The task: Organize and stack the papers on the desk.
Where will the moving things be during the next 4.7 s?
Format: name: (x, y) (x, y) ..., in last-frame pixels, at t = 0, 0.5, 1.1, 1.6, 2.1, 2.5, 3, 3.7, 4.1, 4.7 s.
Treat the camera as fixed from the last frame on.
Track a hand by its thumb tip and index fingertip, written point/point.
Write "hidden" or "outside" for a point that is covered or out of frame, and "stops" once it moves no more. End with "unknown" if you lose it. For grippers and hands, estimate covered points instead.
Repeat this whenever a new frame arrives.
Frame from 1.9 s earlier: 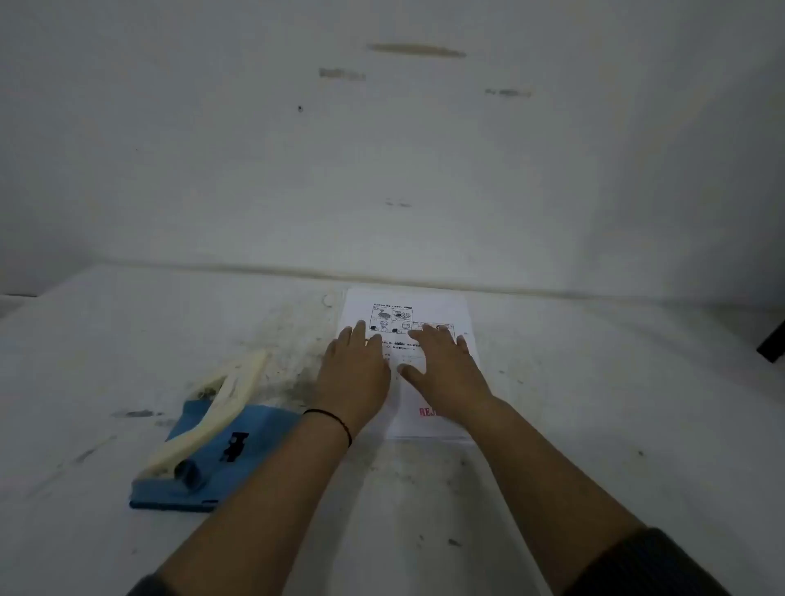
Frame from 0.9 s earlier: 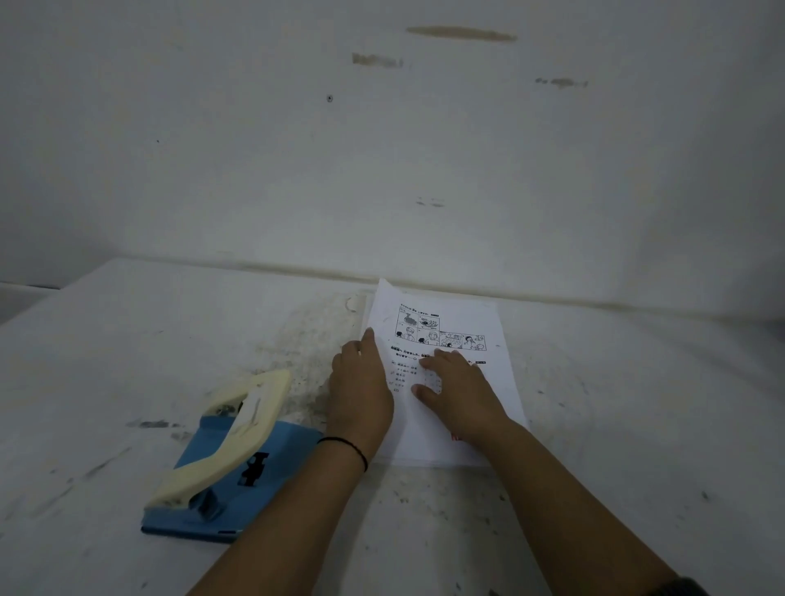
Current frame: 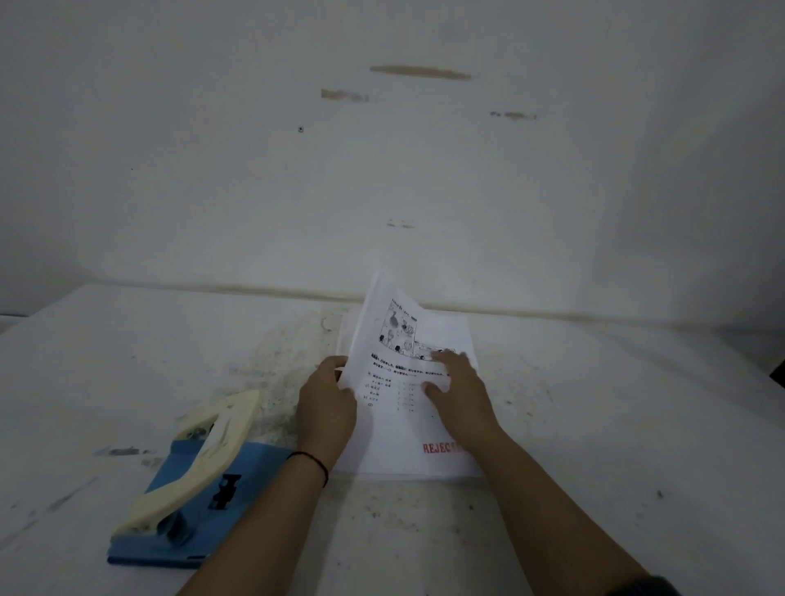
comic worksheets with red REJECTED stamp: (407, 382) (426, 378) (437, 374) (432, 372) (430, 363) (454, 352) (470, 363) (472, 427) (480, 398) (473, 427)
left hand: (341, 387)/(346, 359) (355, 380)/(362, 364) (348, 380)/(339, 387) (324, 372)/(334, 373) (349, 346)/(365, 347) (378, 337)/(384, 333) (349, 358)/(367, 338) (342, 430)/(359, 450) (347, 460)/(357, 459) (342, 492)/(347, 489)
right hand: (424, 380)/(432, 349) (497, 368)/(498, 346) (504, 371)/(502, 358) (496, 369)/(494, 356) (500, 359)/(497, 347) (541, 331)/(558, 306) (597, 359)/(595, 329) (597, 437)/(587, 420) (604, 439)/(596, 405) (582, 447)/(568, 449)

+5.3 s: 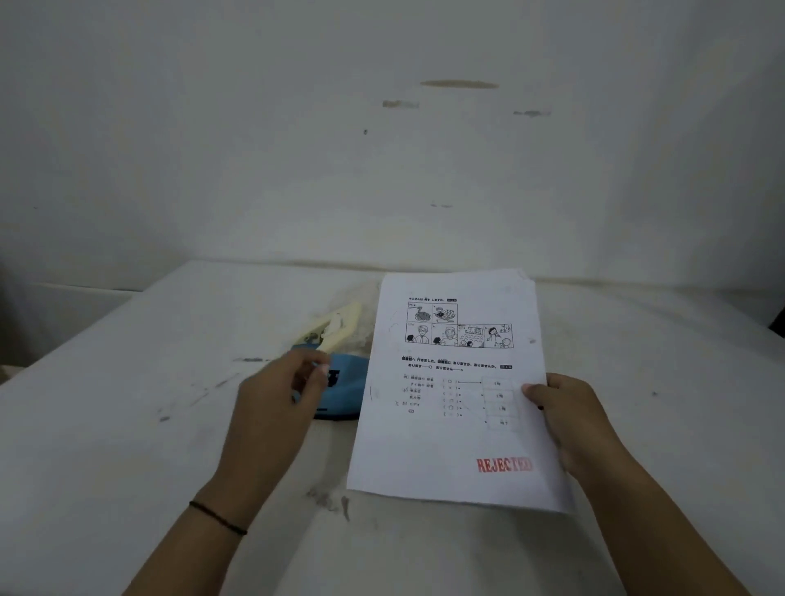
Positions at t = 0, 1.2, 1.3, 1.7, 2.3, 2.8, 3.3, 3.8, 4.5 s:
comic worksheets with red REJECTED stamp: (456, 381) (434, 442) (429, 443) (398, 450) (398, 454) (399, 456) (397, 459) (397, 457) (404, 460)
blue hole punch with cream handle: (329, 369) (325, 416) (324, 415) (325, 417) (321, 417) (320, 416) (322, 421) (326, 419) (328, 415)
left hand: (321, 366)/(331, 364) (338, 422)/(296, 336) (336, 422)/(291, 340) (333, 420)/(298, 347) (292, 386)/(315, 360) (384, 283)/(405, 290) (400, 317)/(418, 323) (404, 329)/(423, 337) (430, 375)/(416, 331)
right hand: (525, 388)/(513, 387) (511, 448)/(499, 453) (508, 451)/(493, 455) (481, 451)/(466, 458) (481, 459)/(470, 466) (478, 455)/(465, 458) (487, 442)/(497, 472) (484, 444)/(476, 462) (481, 446)/(476, 463)

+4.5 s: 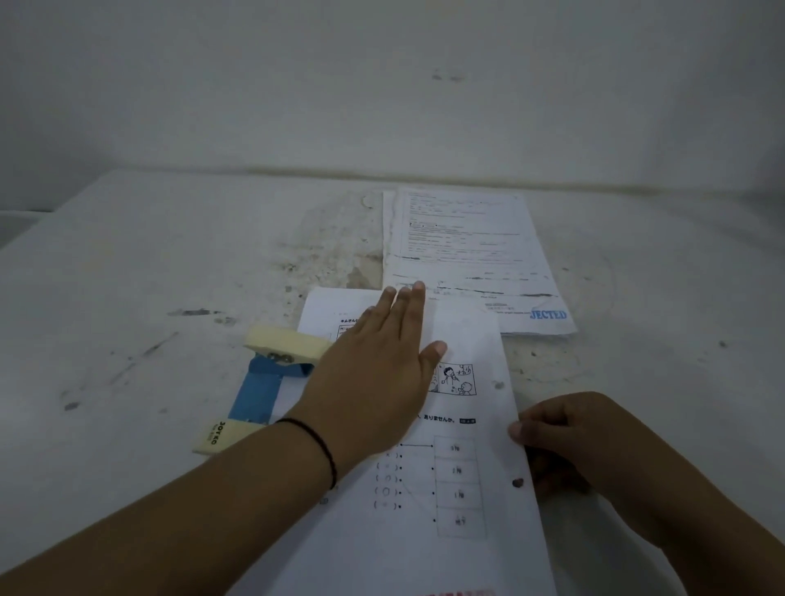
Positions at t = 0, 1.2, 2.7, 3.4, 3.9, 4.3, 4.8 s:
comic worksheets with red REJECTED stamp: (402, 449) (413, 397) (653, 385) (656, 376) (661, 373) (692, 394) (692, 394)
left hand: (439, 341)/(417, 273) (364, 254)/(388, 235) outside/(643, 380) (741, 548)/(658, 394) (738, 497)/(666, 364) (529, 332)/(511, 289) (419, 239)/(403, 239)
right hand: (507, 430)/(500, 455) (533, 407)/(519, 415) outside outside outside (595, 317)/(586, 294) (514, 240)/(530, 228)

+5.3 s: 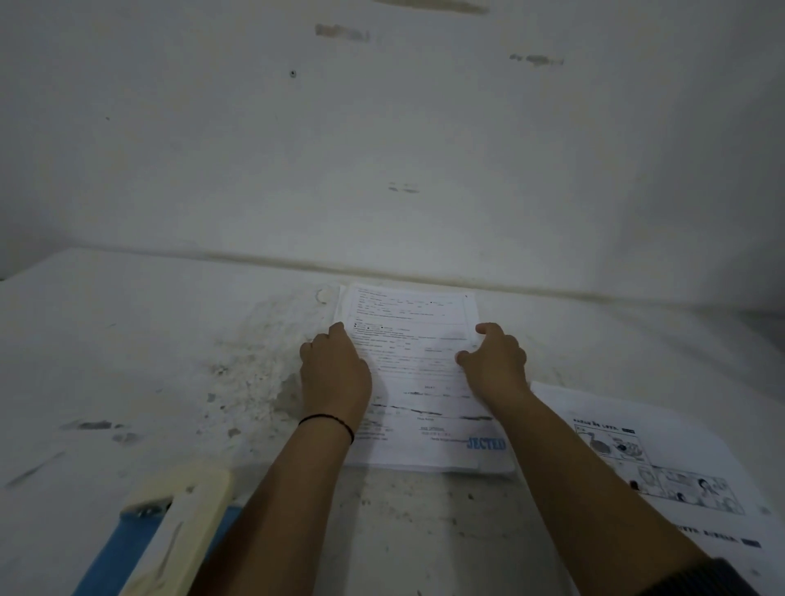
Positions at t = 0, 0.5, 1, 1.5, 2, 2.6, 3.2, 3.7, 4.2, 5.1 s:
printed forms with blue stamp: (415, 367) (432, 350) (486, 305) (622, 456) (578, 558) (607, 524) (622, 547) (551, 525) (537, 501) outside
left hand: (351, 355)/(342, 332) (346, 323)/(360, 288) (363, 311)/(355, 270) (368, 406)/(353, 362) (344, 523)/(349, 464) (350, 460)/(366, 469) (372, 444)/(399, 477) (359, 503)/(355, 443) (332, 482)/(350, 487) outside
right hand: (460, 349)/(481, 325) (490, 338)/(523, 311) (569, 318)/(567, 296) (733, 429)/(764, 404) (707, 525)/(679, 497) (736, 526)/(687, 443) (689, 501)/(707, 502) (656, 521)/(661, 471) (641, 506)/(646, 471) (574, 516)/(561, 474)

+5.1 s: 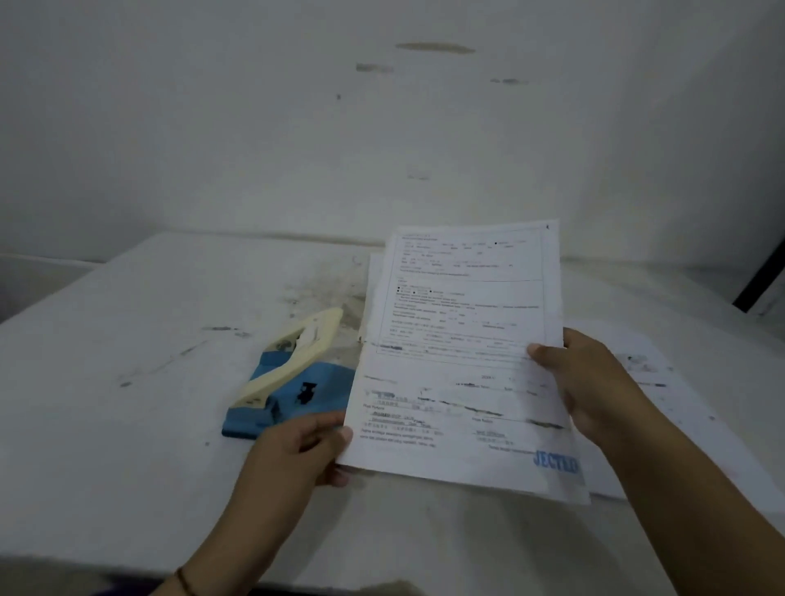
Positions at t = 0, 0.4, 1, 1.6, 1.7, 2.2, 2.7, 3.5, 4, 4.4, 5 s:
printed forms with blue stamp: (466, 350) (402, 409) (368, 409) (358, 406) (361, 405) (366, 403) (365, 406) (378, 423) (366, 402) (365, 402) (393, 383)
blue hole punch with cream handle: (292, 386) (292, 386) (292, 386) (292, 386) (292, 386) (288, 400) (286, 390) (288, 410) (286, 384) (285, 392) (285, 392)
left hand: (347, 429)/(359, 416) (277, 494)/(281, 484) (240, 488)/(234, 481) (196, 379)/(206, 393) (223, 320)/(237, 333) (381, 289)/(398, 300) (392, 316)/(399, 338) (410, 363)/(407, 343) (394, 294)/(406, 291) (373, 262)/(403, 293) (372, 265)/(401, 286)
right hand: (527, 345)/(522, 330) (464, 401)/(458, 391) (432, 394)/(428, 387) (427, 393)/(420, 385) (426, 392)/(420, 385) (424, 389)/(421, 384) (422, 392)/(418, 393) (422, 400)/(420, 395) (426, 392)/(418, 384) (430, 386)/(423, 382) (461, 382)/(453, 371)

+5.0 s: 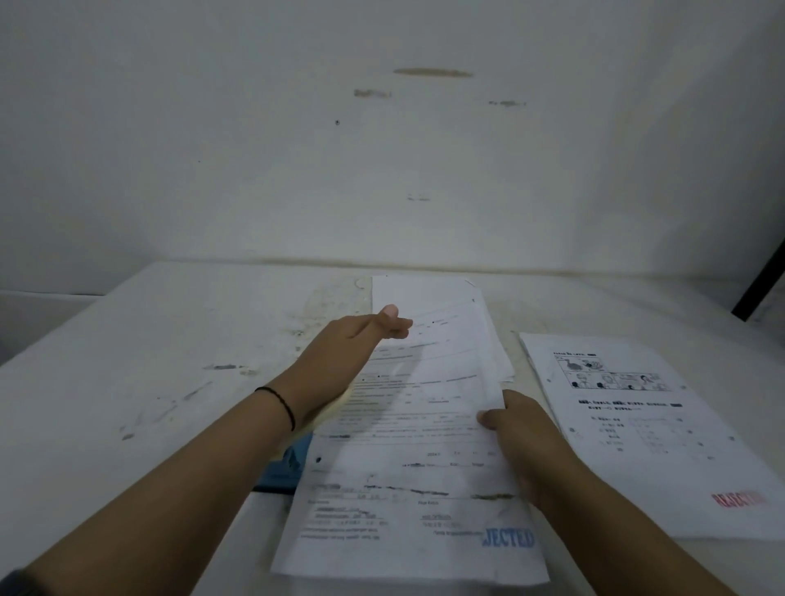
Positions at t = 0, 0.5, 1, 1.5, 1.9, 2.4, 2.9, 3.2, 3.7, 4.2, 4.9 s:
printed forms with blue stamp: (413, 418) (515, 305) (530, 322) (602, 298) (623, 388) (614, 428) (619, 426) (618, 426) (635, 398) stops
blank white sheets: (411, 289) (411, 289) (411, 289) (411, 289) (411, 289) (411, 289) (411, 289) (411, 289) (411, 289) (441, 311) (445, 310)
left hand: (392, 303)/(419, 320) (423, 277)/(409, 249) (454, 327)/(473, 318) (519, 304)/(534, 293) (568, 386)/(566, 376) (562, 429)/(547, 395) (576, 429)/(563, 390) (581, 401)/(551, 379) (443, 329)/(443, 323) (393, 313)/(374, 312) (384, 318)/(381, 314)
right hand: (483, 413)/(472, 400) (598, 315)/(583, 293) (617, 335)/(605, 309) (705, 287)/(699, 283) (725, 370)/(712, 368) (707, 412)/(694, 410) (694, 405)/(702, 380) (681, 403)/(693, 374) (505, 350)/(505, 328) (479, 307)/(481, 315) (481, 303)/(476, 294)

